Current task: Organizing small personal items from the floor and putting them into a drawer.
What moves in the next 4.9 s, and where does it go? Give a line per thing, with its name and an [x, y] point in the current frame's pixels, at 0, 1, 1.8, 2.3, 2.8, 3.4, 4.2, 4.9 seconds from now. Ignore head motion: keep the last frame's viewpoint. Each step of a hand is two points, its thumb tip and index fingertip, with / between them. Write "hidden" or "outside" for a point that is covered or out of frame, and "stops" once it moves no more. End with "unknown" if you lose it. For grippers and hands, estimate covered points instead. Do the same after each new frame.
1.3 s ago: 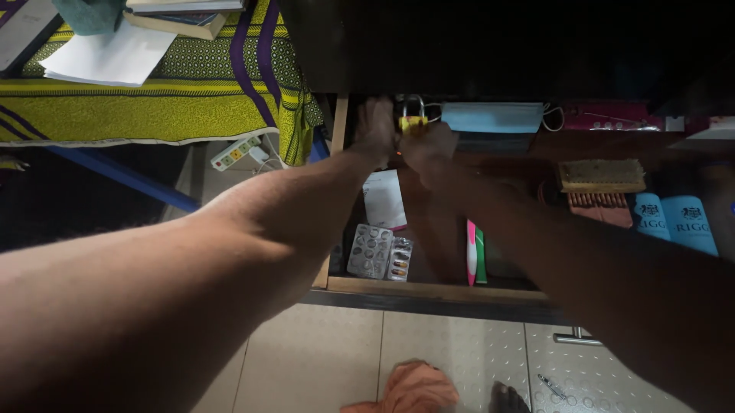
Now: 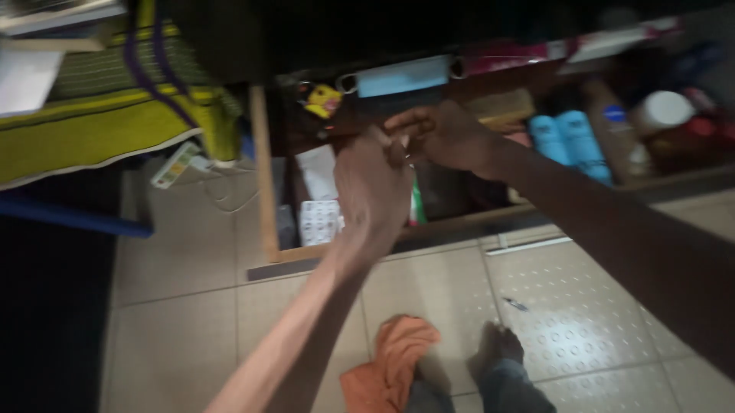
silver nail clipper: [516, 304] [516, 304] [556, 317] [623, 321] [632, 297] [680, 239] [549, 256] [498, 233]
left hand: [400, 148]/[393, 159] [543, 336]/[541, 325] [599, 322]/[591, 321] [702, 360]/[714, 352] [729, 338]/[734, 326] outside [640, 296]/[640, 264] [560, 280]/[543, 249]
right hand: [404, 152]/[391, 134] [640, 299]/[623, 301] [606, 331]/[594, 323] [716, 346]/[687, 331] outside outside [656, 292]/[627, 285] [559, 260]/[542, 266]

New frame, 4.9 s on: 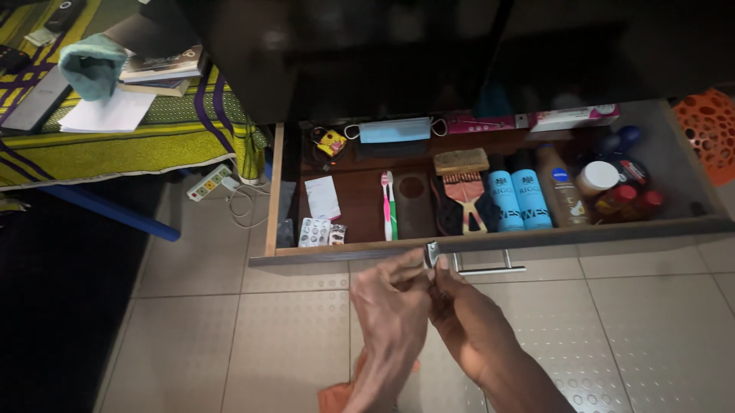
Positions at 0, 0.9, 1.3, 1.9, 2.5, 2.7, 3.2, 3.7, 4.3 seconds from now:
silver nail clipper: [432, 257] [417, 249] [405, 256] [368, 221] [385, 206] [410, 196] [425, 184] [409, 207] [404, 214]
pink and green toothbrush pair: [389, 206] [389, 206] [389, 206] [389, 206] [389, 206] [389, 206] [388, 211] [349, 215] [343, 198]
clear phone case: [415, 204] [415, 204] [415, 204] [415, 204] [415, 204] [415, 204] [415, 204] [415, 204] [372, 210]
left hand: [420, 270]/[416, 250] [413, 270]/[407, 248] [403, 279]/[396, 253] [371, 226]/[375, 227] [391, 214]/[382, 202] [401, 185]/[404, 205] [393, 210]/[380, 208] [348, 207]/[345, 203] [386, 204]/[383, 197]
right hand: [445, 268]/[434, 273] [433, 255]/[422, 266] [418, 255]/[408, 284] [380, 250]/[372, 244] [392, 241]/[388, 236] [416, 221]/[415, 220] [425, 208]/[422, 210] [410, 219]/[417, 227] [402, 223]/[417, 223]

